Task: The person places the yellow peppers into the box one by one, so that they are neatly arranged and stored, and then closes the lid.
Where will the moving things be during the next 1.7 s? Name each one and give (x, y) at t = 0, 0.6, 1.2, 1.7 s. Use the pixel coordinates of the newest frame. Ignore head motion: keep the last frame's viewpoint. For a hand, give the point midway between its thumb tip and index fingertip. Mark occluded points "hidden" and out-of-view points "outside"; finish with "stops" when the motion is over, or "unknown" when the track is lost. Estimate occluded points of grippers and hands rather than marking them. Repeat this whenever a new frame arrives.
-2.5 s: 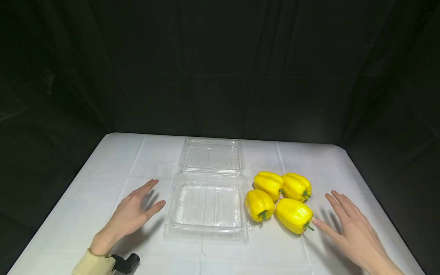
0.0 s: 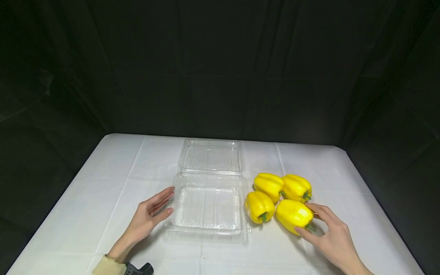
yellow bell pepper: (294, 217) (295, 214) (297, 207) (284, 197)
right hand: (303, 212) (306, 210) (309, 203) (297, 194)

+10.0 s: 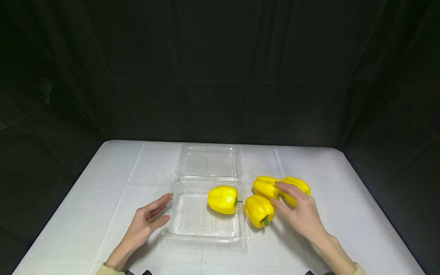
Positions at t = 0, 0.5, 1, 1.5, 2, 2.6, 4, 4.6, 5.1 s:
right hand: (280, 190) (288, 186) (294, 184) (299, 183) (301, 183) stops

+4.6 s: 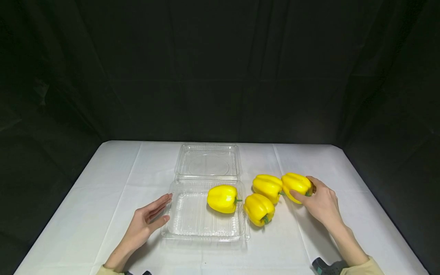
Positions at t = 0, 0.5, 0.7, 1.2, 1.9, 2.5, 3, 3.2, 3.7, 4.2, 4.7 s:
yellow bell pepper: (296, 188) (297, 187) (296, 187) (297, 186) (298, 183) (297, 181) (295, 180) (293, 180) (288, 179) (284, 179) (278, 181)
right hand: (303, 183) (304, 182) (304, 182) (304, 181) (306, 179) (306, 176) (304, 175) (303, 175) (299, 175) (295, 175) (288, 177)

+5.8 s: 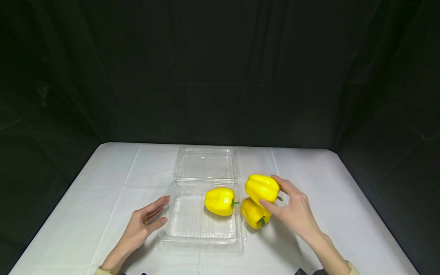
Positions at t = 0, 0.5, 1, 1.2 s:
yellow bell pepper: (262, 190) (254, 190) (249, 190) (246, 191)
right hand: (272, 186) (266, 186) (259, 186) (256, 186)

